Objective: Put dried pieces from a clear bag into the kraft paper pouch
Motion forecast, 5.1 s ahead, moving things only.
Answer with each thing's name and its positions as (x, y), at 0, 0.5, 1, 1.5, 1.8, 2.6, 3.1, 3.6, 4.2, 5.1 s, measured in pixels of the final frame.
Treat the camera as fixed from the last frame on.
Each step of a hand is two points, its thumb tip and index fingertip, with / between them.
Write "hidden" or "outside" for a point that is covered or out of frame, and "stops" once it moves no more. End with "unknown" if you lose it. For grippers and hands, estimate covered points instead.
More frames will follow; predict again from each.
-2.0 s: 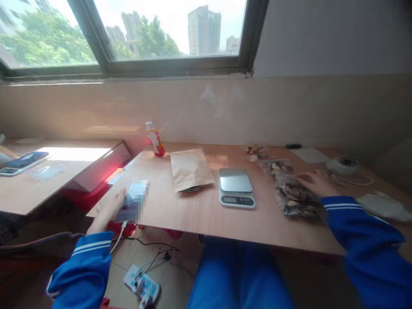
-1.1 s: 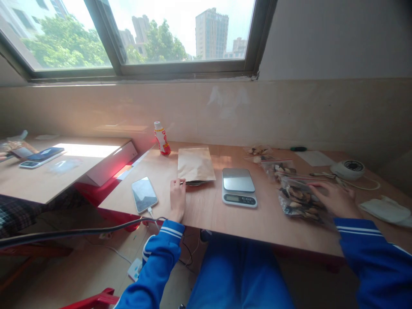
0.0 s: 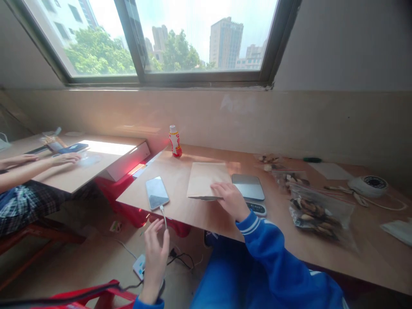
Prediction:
kraft paper pouch with red label: (209, 180) (210, 185) (211, 184) (210, 185) (209, 184) (206, 181) (208, 185) (207, 186) (206, 188) (213, 170)
small clear bag of dried pieces: (313, 205) (313, 205) (313, 205) (313, 205) (313, 205) (313, 205) (313, 205) (313, 205) (314, 202) (217, 207)
left hand: (167, 231)/(165, 221) (98, 226)/(92, 225) (168, 197)/(141, 190) (159, 211)/(141, 193) (159, 204)/(146, 190) (202, 185)/(174, 169) (200, 178)/(180, 161) unknown
right hand: (219, 193)/(210, 187) (224, 204)/(211, 196) (227, 204)/(214, 196) (225, 202)/(212, 195) (218, 199)/(210, 193) (211, 168)/(213, 167) (246, 169)/(225, 164) (254, 167)/(246, 162) (317, 185)/(320, 193) (221, 196)/(221, 199)

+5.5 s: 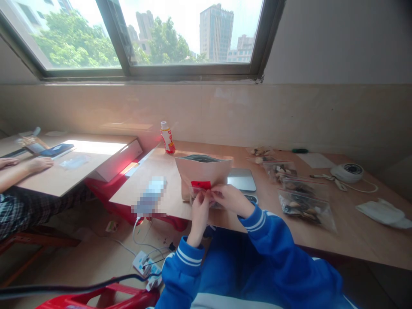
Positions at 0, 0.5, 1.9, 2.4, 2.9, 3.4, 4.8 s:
small clear bag of dried pieces: (209, 198) (217, 194) (204, 194) (203, 194) (206, 194) (207, 192) (208, 183)
dark dried pieces: hidden hidden hidden hidden hidden (214, 185) (208, 144)
left hand: (209, 189)/(210, 195) (211, 185)/(214, 189) (210, 195)/(207, 187) (210, 197)/(209, 193) (210, 197)/(209, 191) (208, 199)/(207, 189) (203, 188)/(204, 188)
right hand: (211, 193)/(209, 198) (213, 186)/(213, 188) (209, 187)/(205, 192) (204, 193)/(204, 186) unknown

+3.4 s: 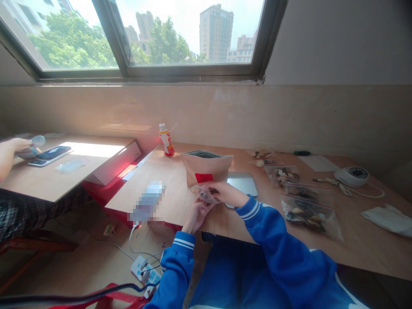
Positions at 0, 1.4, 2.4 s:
small clear bag of dried pieces: (206, 198) (208, 189) (208, 189)
dark dried pieces: (213, 191) (206, 149) hidden
left hand: (207, 206)/(206, 194) (203, 194)/(203, 193) (203, 194)/(204, 190)
right hand: (212, 195)/(200, 193) (207, 153)/(205, 143) (216, 170)/(206, 175)

